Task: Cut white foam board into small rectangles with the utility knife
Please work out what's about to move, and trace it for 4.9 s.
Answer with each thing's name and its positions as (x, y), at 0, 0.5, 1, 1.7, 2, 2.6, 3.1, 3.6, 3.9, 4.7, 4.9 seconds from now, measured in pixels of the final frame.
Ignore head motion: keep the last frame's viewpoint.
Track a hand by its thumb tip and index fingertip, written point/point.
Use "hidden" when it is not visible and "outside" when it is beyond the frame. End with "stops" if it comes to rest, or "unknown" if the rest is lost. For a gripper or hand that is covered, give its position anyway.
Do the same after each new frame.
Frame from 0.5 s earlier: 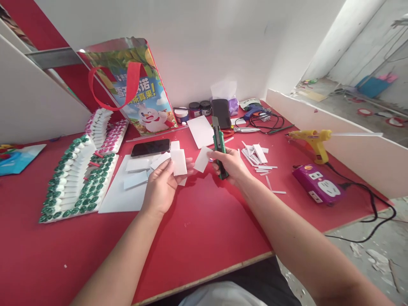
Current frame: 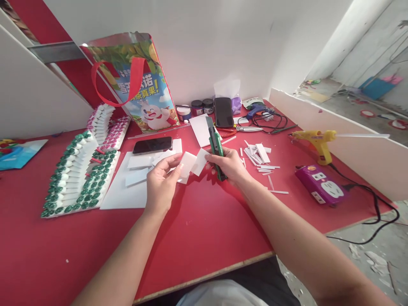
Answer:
green and black utility knife: (215, 146) (210, 151) (206, 150) (201, 152) (206, 148) (206, 148) (201, 153) (214, 145) (205, 149) (211, 156) (211, 156)
white foam board piece: (187, 164) (193, 172) (189, 168) (188, 169) (189, 166) (189, 164) (190, 167) (184, 164) (184, 163) (201, 175) (202, 175)
left hand: (185, 163)/(181, 154) (196, 168)/(194, 165) (189, 164)/(190, 157) (187, 164)/(189, 158) (187, 163)/(187, 154) (187, 165)/(188, 157) (191, 169)/(191, 162) (178, 159)/(173, 159) (179, 159)/(175, 161) (203, 181)/(204, 176) (202, 180)/(204, 178)
right hand: (206, 156)/(208, 156) (198, 160)/(200, 166) (193, 165)/(192, 159) (194, 165)/(192, 163) (193, 162)/(193, 159) (197, 163)/(194, 160) (198, 168)/(197, 168) (200, 156)/(201, 156) (191, 167)/(201, 162) (206, 171)/(219, 172) (206, 171)/(215, 172)

